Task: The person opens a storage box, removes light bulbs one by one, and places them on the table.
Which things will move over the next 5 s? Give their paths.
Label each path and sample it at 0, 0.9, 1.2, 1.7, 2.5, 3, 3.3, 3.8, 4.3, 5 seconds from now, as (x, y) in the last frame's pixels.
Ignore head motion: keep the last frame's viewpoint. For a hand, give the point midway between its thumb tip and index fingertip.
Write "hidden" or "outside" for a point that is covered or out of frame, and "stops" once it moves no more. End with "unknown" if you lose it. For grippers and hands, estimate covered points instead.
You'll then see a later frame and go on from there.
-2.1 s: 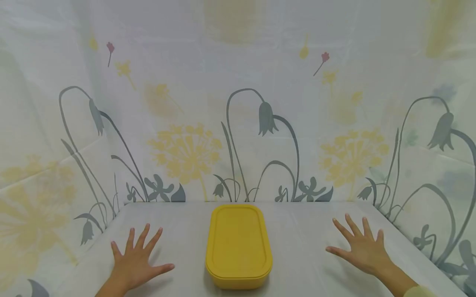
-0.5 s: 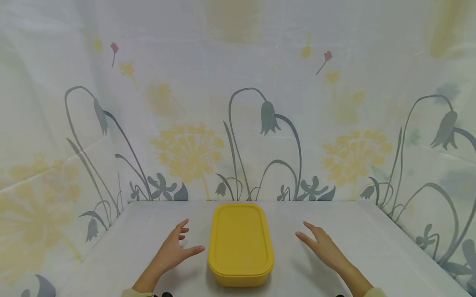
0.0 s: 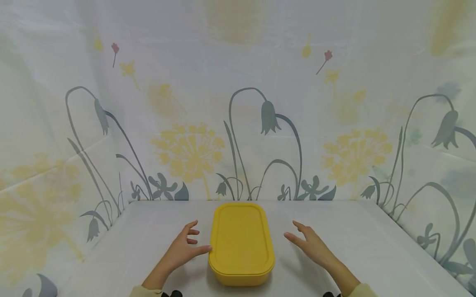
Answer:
yellow box lid: (241, 238) (241, 238) (241, 238) (241, 238) (241, 237) (239, 234) (237, 228) (229, 220) (218, 217) (199, 220)
left hand: (207, 232) (216, 234) (218, 235) (219, 236) (219, 236) (216, 232) (214, 228) (204, 219) (193, 217) (176, 221)
right hand: (291, 227) (272, 231) (269, 233) (267, 235) (267, 231) (267, 228) (266, 223) (259, 218) (249, 216) (232, 218)

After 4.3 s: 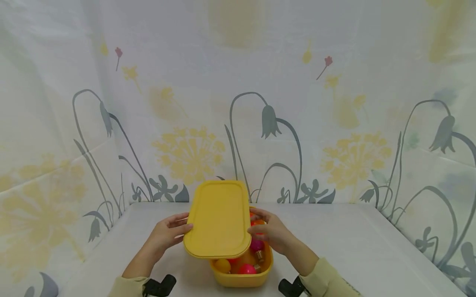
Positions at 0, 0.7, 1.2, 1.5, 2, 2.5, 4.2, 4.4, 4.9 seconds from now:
yellow box lid: (219, 219) (200, 222) (185, 224) (176, 226) (164, 230) (155, 238) (160, 256) stops
left hand: (194, 218) (177, 223) (161, 225) (152, 227) (140, 230) (132, 238) (137, 254) (144, 246) (174, 238)
right hand: (250, 218) (232, 220) (216, 225) (208, 230) (194, 238) (184, 248) (179, 254) (180, 247) (192, 229)

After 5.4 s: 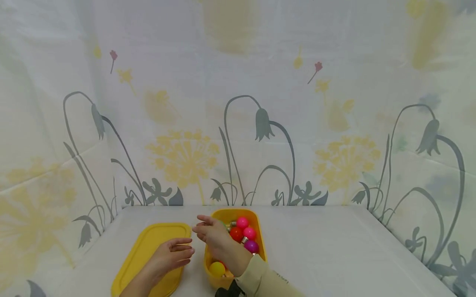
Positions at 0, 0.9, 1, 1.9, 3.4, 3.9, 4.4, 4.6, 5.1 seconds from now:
yellow light bulb: (224, 243) (224, 243) (224, 243) (224, 243) (224, 242) (227, 233) (233, 230) (237, 231) (250, 229)
left hand: (195, 244) (210, 250) stops
right hand: (197, 220) (217, 210) (218, 210) (226, 230) (229, 239) (231, 231) (237, 228) (241, 229) (253, 226)

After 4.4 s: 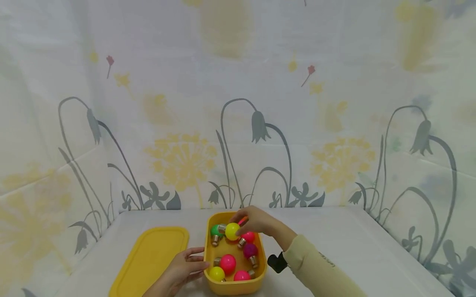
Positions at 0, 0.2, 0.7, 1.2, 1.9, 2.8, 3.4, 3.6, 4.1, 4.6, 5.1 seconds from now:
yellow light bulb: (231, 231) (235, 232) (248, 229) (264, 221) (277, 227) (279, 233) stops
right hand: (235, 228) (239, 229) (251, 227) (268, 220) (281, 226) (283, 232) (282, 233) (282, 232) (286, 228) (282, 224) (274, 222)

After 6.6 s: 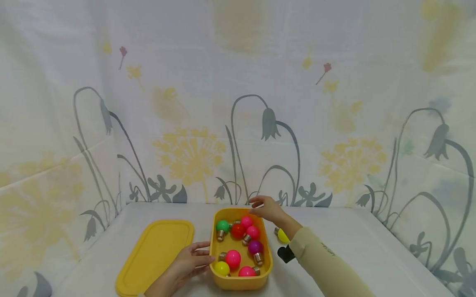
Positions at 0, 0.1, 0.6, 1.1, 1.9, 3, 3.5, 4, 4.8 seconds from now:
green light bulb: (222, 228) (222, 228) (222, 228) (222, 228) (222, 234) (221, 244) (224, 236) (228, 230) (246, 229)
right hand: (250, 206) (248, 205) (237, 208) (227, 215) (226, 222) (223, 241) (227, 232) (232, 225) (248, 225)

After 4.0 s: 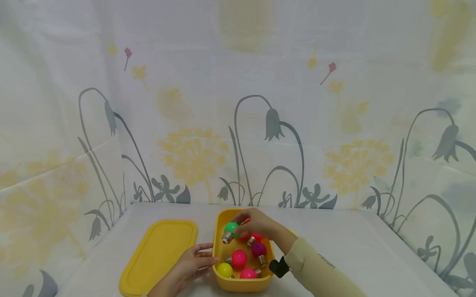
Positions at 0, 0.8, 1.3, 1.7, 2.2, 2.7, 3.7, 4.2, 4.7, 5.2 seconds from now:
green light bulb: (231, 231) (248, 230) (265, 230) (279, 232) (294, 234) (302, 236) (305, 239) stops
right hand: (235, 226) (251, 226) (269, 226) (282, 228) (297, 231) (305, 232) (309, 235) (307, 234) (311, 231) (306, 228)

